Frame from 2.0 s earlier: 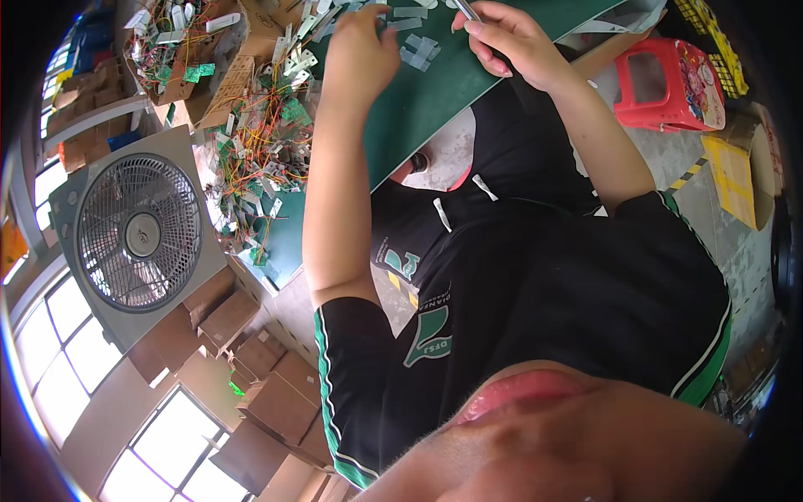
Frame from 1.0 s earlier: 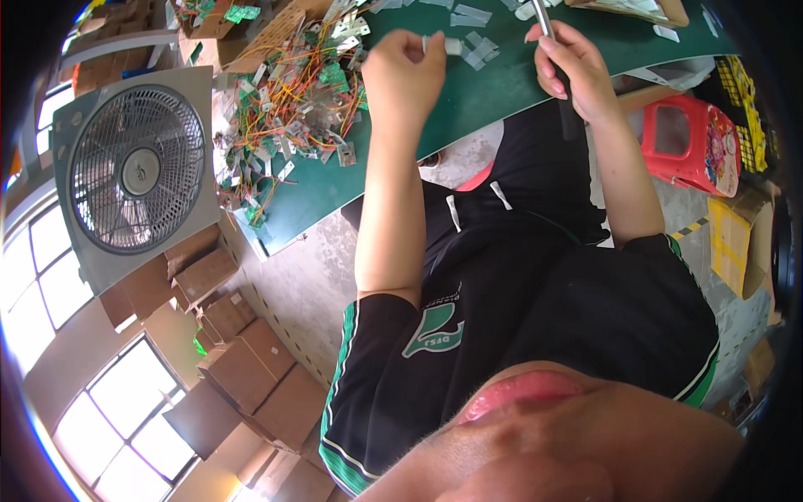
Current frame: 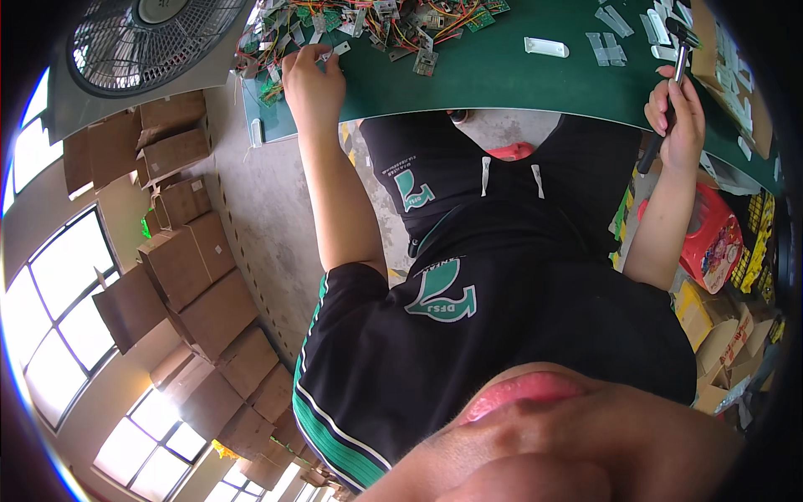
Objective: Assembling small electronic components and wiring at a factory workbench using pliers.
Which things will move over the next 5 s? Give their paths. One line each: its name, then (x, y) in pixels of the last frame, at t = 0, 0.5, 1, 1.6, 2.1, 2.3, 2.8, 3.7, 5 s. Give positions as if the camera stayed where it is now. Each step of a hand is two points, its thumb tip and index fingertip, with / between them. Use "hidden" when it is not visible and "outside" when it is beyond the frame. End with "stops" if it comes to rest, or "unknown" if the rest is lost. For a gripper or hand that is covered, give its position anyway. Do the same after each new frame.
small mallet with black handle: (675, 90) (674, 102) (677, 99) (677, 99) (673, 92) (673, 93) (667, 93) (593, 83) (617, 117)
small circuit board with wires: hidden hidden hidden hidden outside outside outside outside (557, 23)
small circuit board with wires: (338, 50) (343, 67) (344, 76) (304, 69) stops
left hand: (333, 57)/(325, 51) (275, 71)/(275, 64) (360, 77)/(344, 70) (315, 57)/(304, 51) (267, 8)/(261, 11) (169, 7)/(175, 7) outside outside (523, 11)/(522, 9)
right hand: (674, 86)/(656, 68) (677, 86)/(659, 67) (678, 85)/(661, 64) (678, 85)/(661, 66) (675, 86)/(658, 66) (675, 87)/(658, 69) (670, 81)/(654, 63) outside (591, 28)/(592, 46)

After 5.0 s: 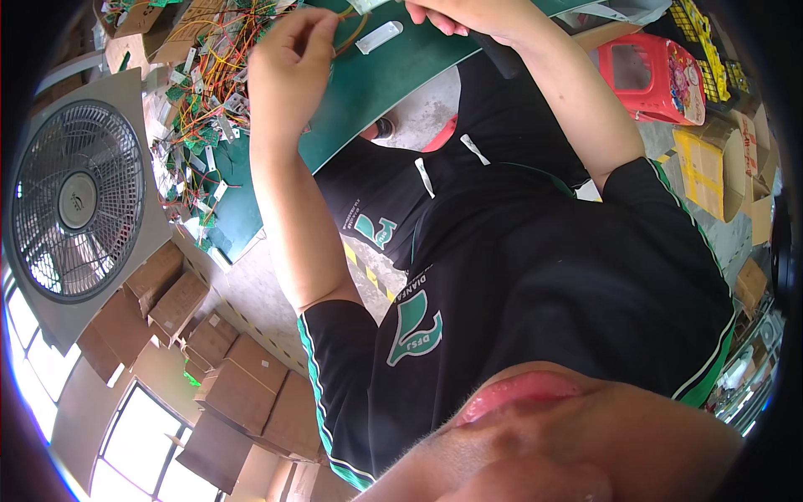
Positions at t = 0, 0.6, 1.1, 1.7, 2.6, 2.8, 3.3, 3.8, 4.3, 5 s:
small mallet with black handle: (483, 40) (487, 57) hidden hidden hidden hidden (478, 52) (487, 60) stops
white oblong plastic casing: (379, 36) (391, 48) (393, 53) (401, 38) (386, 35) (385, 35) (392, 33) (385, 35) stops
small circuit board with wires: (368, 4) (370, 31) (384, 43) (382, 23) (376, 20) (370, 21) (381, 25) (380, 31) stops
left hand: (333, 20)/(335, 17) (341, 60)/(329, 58) (380, 68)/(377, 76) (363, 36)/(360, 40) (353, 38)/(361, 43) (357, 42)/(365, 45) (363, 40)/(366, 41) (344, 37)/(345, 37) (353, 39)/(351, 32) (352, 52)/(360, 46)
right hand: outside (389, 17)/(413, 26) (389, 26)/(417, 30) (403, 17)/(427, 18) (397, 25)/(414, 19) (385, 15)/(398, 23) outside/(404, 6) (391, 17)/(416, 26) stops

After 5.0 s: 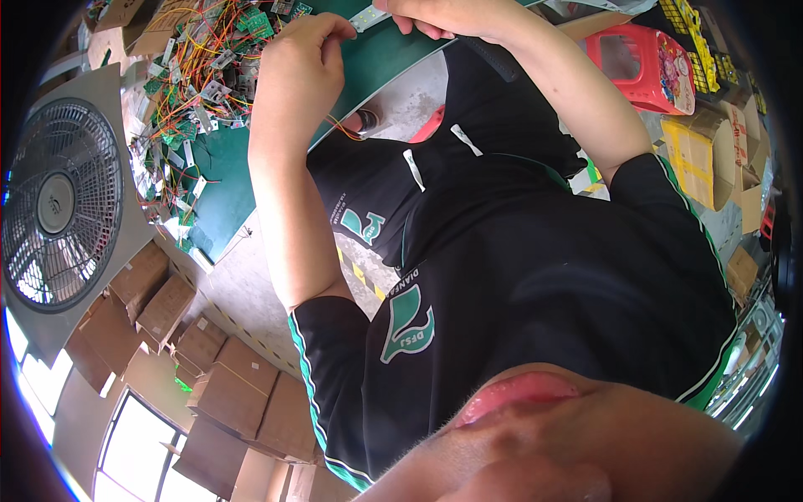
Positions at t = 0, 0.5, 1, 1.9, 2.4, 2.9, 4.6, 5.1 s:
small mallet with black handle: (477, 45) (474, 44) (482, 45) hidden hidden (482, 23) (472, 19) hidden
left hand: (337, 36)/(346, 29) (349, 24)/(341, 17) (351, 37)/(339, 19) (356, 32)/(344, 11) (353, 25)/(344, 9) (340, 19)/(343, 1) (346, 32)/(338, 13) (354, 33)/(347, 12)
right hand: (381, 4)/(402, 12) (378, 1)/(402, 10) (378, 3)/(406, 10) (385, 6)/(409, 2) (385, 3)/(417, 10) stops

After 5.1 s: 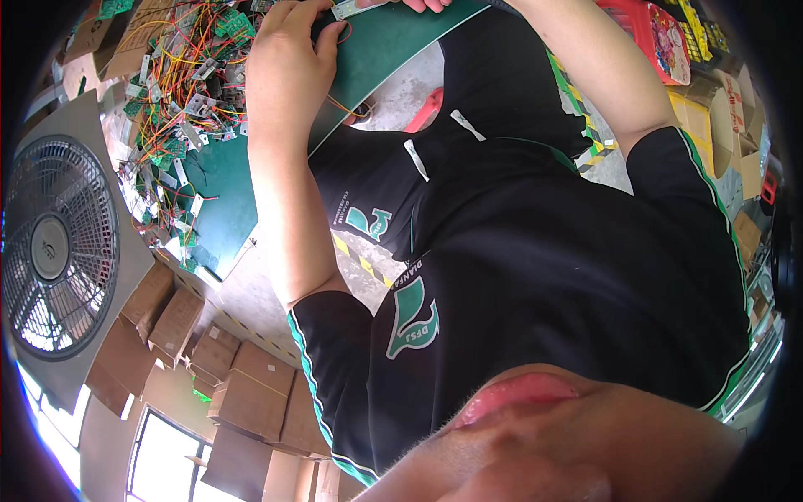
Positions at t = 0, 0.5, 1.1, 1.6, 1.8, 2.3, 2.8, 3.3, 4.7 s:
small mallet with black handle: hidden hidden hidden outside outside outside (467, 2) (467, 24) (432, 4)
small circuit board with wires: (350, 8) (352, 10) (360, 13) (373, 12) (372, 12) (369, 4) (368, 5) (364, 7) hidden
translucent plastic cover: hidden hidden hidden hidden hidden hidden outside (369, 2) hidden
left hand: (343, 25)/(332, 4) (336, 48)/(347, 17) (347, 67)/(370, 29) (360, 70)/(371, 30) (370, 76)/(372, 30) (382, 74)/(372, 22) stops
right hand: (370, 2)/(410, 1) (371, 6)/(419, 2) (380, 7)/(426, 1) (376, 4)/(415, 1) outside outside outside outside (415, 7)/outside

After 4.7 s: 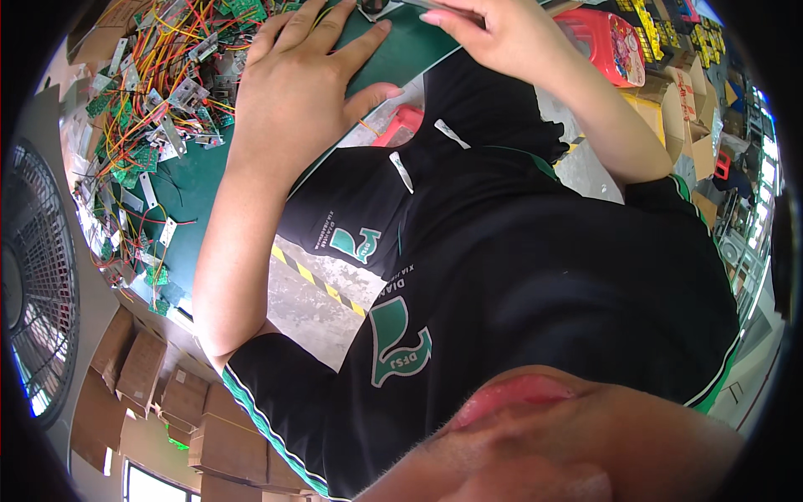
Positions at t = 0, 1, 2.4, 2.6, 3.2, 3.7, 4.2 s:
small mallet with black handle: (452, 13) hidden outside outside hidden hidden outside
small circuit board with wires: hidden hidden hidden hidden hidden (346, 101) (308, 45)
left hand: (390, 85)/(391, 24) (364, 16)/(356, 2) unknown
right hand: (437, 13)/outside outside outside outside outside outside outside

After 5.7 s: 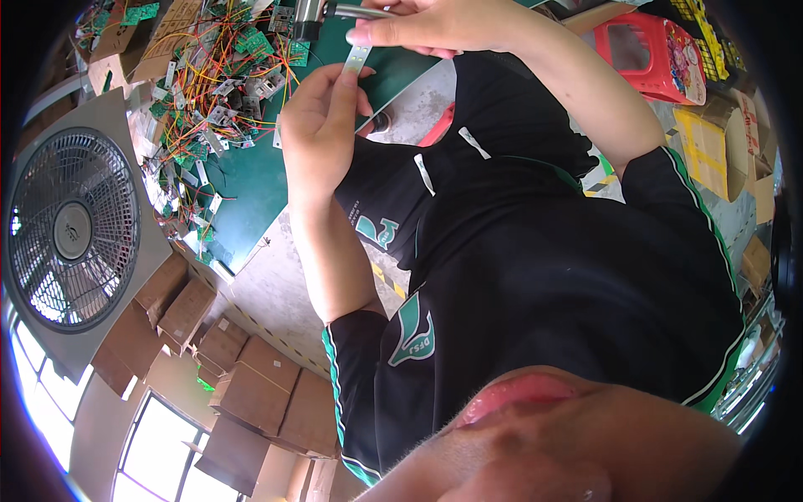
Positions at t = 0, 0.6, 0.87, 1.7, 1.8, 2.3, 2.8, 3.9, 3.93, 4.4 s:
small mallet with black handle: (383, 15) (488, 59) (497, 63) hidden hidden hidden hidden (485, 37) stops
small circuit board with wires: (358, 56) (382, 47) (381, 51) (385, 48) (382, 44) (369, 36) stops
left hand: (351, 71)/(369, 70) (361, 73)/(366, 69) (359, 68)/(362, 68) (382, 68)/(366, 58) (381, 62)/(364, 52) (373, 48)/(351, 45) (372, 48)/(349, 40) (381, 78)/(379, 52) (381, 81)/(382, 53) (387, 84)/(388, 52)
right hand: (363, 33)/(400, 37) (386, 29)/(410, 38) (387, 33)/(416, 41) (388, 34)/(418, 37) (384, 28)/(413, 29) (372, 12)/(398, 4) (377, 14)/outside (386, 25)/(395, 9) stops

